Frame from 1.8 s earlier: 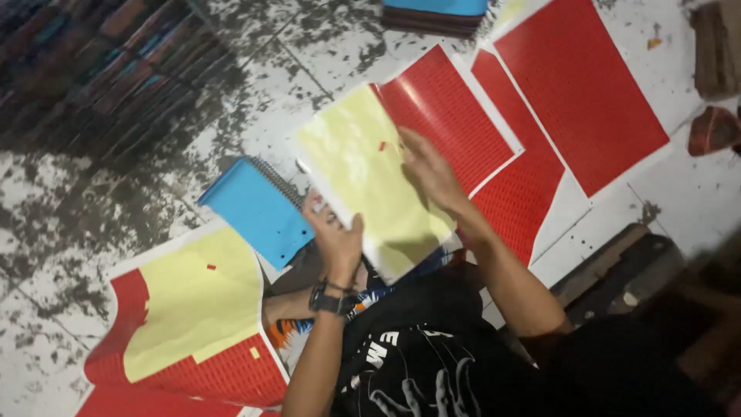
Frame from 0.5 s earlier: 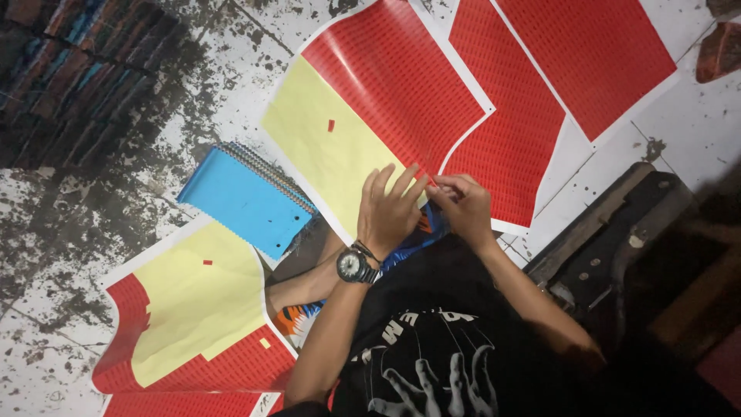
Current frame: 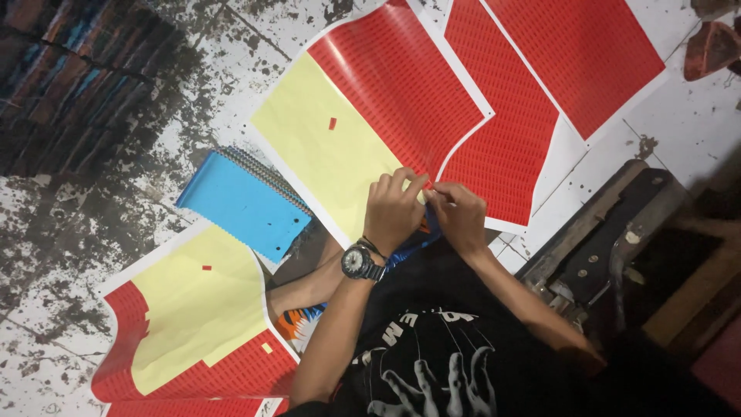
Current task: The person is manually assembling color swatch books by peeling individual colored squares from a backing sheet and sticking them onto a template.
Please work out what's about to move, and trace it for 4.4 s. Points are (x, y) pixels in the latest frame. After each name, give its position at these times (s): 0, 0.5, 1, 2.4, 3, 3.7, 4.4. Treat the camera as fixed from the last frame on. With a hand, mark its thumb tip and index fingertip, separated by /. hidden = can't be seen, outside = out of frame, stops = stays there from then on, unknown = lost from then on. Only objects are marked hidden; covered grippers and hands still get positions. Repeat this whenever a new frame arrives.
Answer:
red and yellow sticker sheet: (370, 123) (372, 123) (376, 124) (380, 118) (374, 119) (379, 112) (369, 106)
left hand: (413, 197)/(424, 175) (435, 198)/(430, 173) (426, 202)/(433, 177) (416, 186)/(386, 151) (410, 185)/(406, 148) (408, 174)/(387, 135) (400, 166)/(367, 138)
right hand: (427, 194)/(432, 187) (440, 194)/(444, 185) (423, 193)/(433, 181) (433, 187)/(442, 164) (417, 186)/(424, 174) (405, 175)/(418, 160) (410, 173)/(417, 166)

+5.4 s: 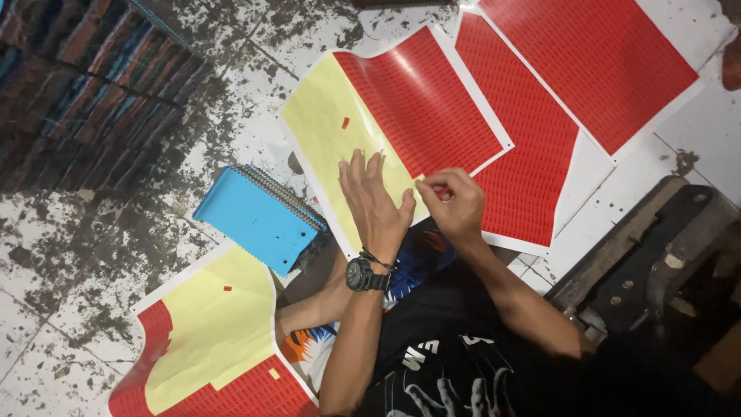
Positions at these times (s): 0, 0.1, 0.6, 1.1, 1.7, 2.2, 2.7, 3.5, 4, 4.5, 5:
blue fabric swatch book: (261, 219) (261, 219) (261, 219) (261, 219) (261, 219) (257, 226) (251, 232) (229, 253) (229, 253) (238, 243) (234, 246)
small red sticker: hidden hidden hidden (242, 283) (188, 260) (173, 235) hidden hidden hidden hidden hidden
small red sticker: hidden hidden hidden hidden hidden hidden hidden (160, 263) (175, 244) hidden hidden
left hand: (411, 191)/(380, 154) (397, 177)/(362, 154) (323, 191)/(344, 172) (201, 294)/(244, 281) (183, 290)/(161, 281) (201, 260)/(182, 254) (198, 268)/(167, 247) (175, 276)/(132, 259) (176, 273)/(142, 258) (193, 256)/(173, 245) (188, 263)/(167, 245)
right hand: (419, 186)/(424, 182) (421, 192)/(431, 182) (378, 203)/(383, 179) (265, 270)/(260, 269) (191, 259)/(199, 254) (179, 230)/(183, 227) (193, 224)/(186, 215) (210, 258)/(195, 247) (184, 241)/(184, 242) (191, 226)/(196, 220) (190, 218)/(179, 214)

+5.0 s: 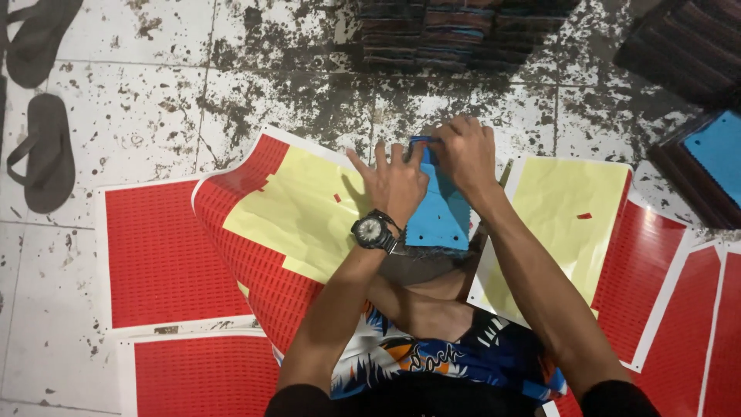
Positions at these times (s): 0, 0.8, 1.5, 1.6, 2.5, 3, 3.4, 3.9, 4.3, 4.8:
small red sticker: hidden (417, 160) (425, 144) (424, 143) hidden hidden hidden hidden hidden hidden
left hand: (410, 171)/(418, 146) (404, 165)/(412, 132) (419, 165)/(419, 156) (417, 165)/(419, 150) (398, 153)/(399, 124) (402, 153)/(401, 120) (419, 165)/(419, 155) (417, 166)/(419, 145) (406, 152)/(405, 132) (419, 135)/(423, 121)
right hand: (435, 146)/(436, 136) (429, 167)/(426, 165) (436, 150)/(432, 148) (435, 148)/(432, 146) (443, 150)/(444, 155) (432, 160)/(432, 157) (435, 149)/(432, 148) (437, 144)/(442, 129) (444, 138)/(445, 143) (422, 180)/(417, 176)

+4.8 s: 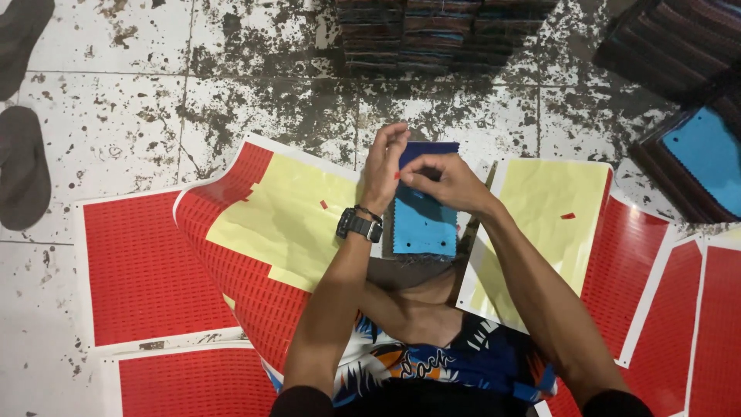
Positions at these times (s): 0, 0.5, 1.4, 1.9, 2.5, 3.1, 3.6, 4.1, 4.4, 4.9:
small red sticker: (397, 175) (412, 147) (406, 144) hidden hidden hidden hidden hidden hidden hidden
left hand: (405, 137)/(408, 124) (403, 164)/(404, 156) (400, 166)/(406, 146) (392, 135)/(398, 121) (383, 157)/(383, 147) (401, 170)/(403, 153) (398, 172)/(404, 152) (389, 155)/(405, 146) (394, 157)/(407, 155) (390, 133)/(413, 154)
right hand: (408, 182)/(403, 179) (424, 154)/(423, 155) (426, 146)/(426, 143) (413, 183)/(409, 170) (413, 165)/(410, 166) (411, 156)/(412, 155) (423, 151)/(425, 151) (424, 190)/(425, 179) (424, 188)/(414, 164) (436, 182)/(427, 166)

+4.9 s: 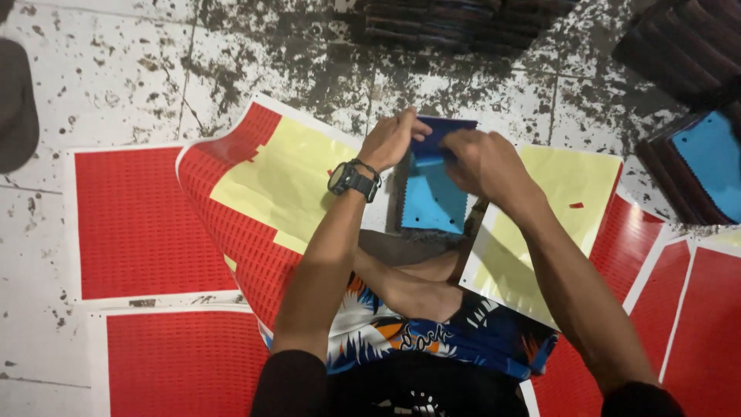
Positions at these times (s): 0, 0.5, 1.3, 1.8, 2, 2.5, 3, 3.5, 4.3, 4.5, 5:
red and yellow sticker sheet: (572, 239) (572, 239) (572, 239) (572, 239) (572, 239) (572, 239) (598, 245) (621, 248) (634, 252) stops
left hand: (412, 109)/(431, 134) (422, 140)/(433, 131) (423, 132)/(422, 111) (420, 133)/(421, 112) (418, 132)/(418, 113) (432, 135)/(433, 101) (578, 296)/(622, 274) (594, 306)/(602, 266) (612, 299)/(605, 293) (610, 296)/(605, 289) (609, 301)/(609, 260)
right hand: (453, 165)/(445, 147) (439, 244)/(436, 237) (448, 226)/(480, 200) (447, 233)/(480, 203) (446, 241)/(477, 207) (465, 251)/(493, 204) (610, 305)/(611, 296) (584, 293)/(603, 292) (577, 310)/(599, 295) (581, 295)/(592, 291) (578, 295)/(590, 289)

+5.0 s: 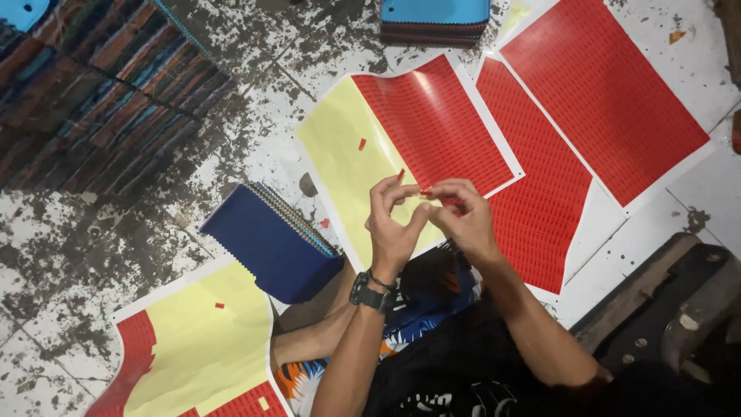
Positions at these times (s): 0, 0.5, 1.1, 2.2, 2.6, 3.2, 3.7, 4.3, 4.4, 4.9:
left hand: (429, 206)/(401, 178) (424, 214)/(398, 175) (413, 196)/(370, 170) (410, 198)/(373, 161) (415, 201)/(381, 159) (403, 192)/(362, 156) (404, 190)/(370, 157) (383, 178)/(342, 149) (395, 188)/(355, 150) (394, 180)/(352, 152)
right hand: (427, 209)/(430, 195) (422, 197)/(431, 187) (426, 198)/(431, 179) (416, 194)/(424, 183) (414, 189)/(418, 187) (407, 188)/(421, 174) (412, 183)/(416, 177) (412, 175)/(423, 162) (406, 168)/(420, 162) (407, 173)/(412, 171)

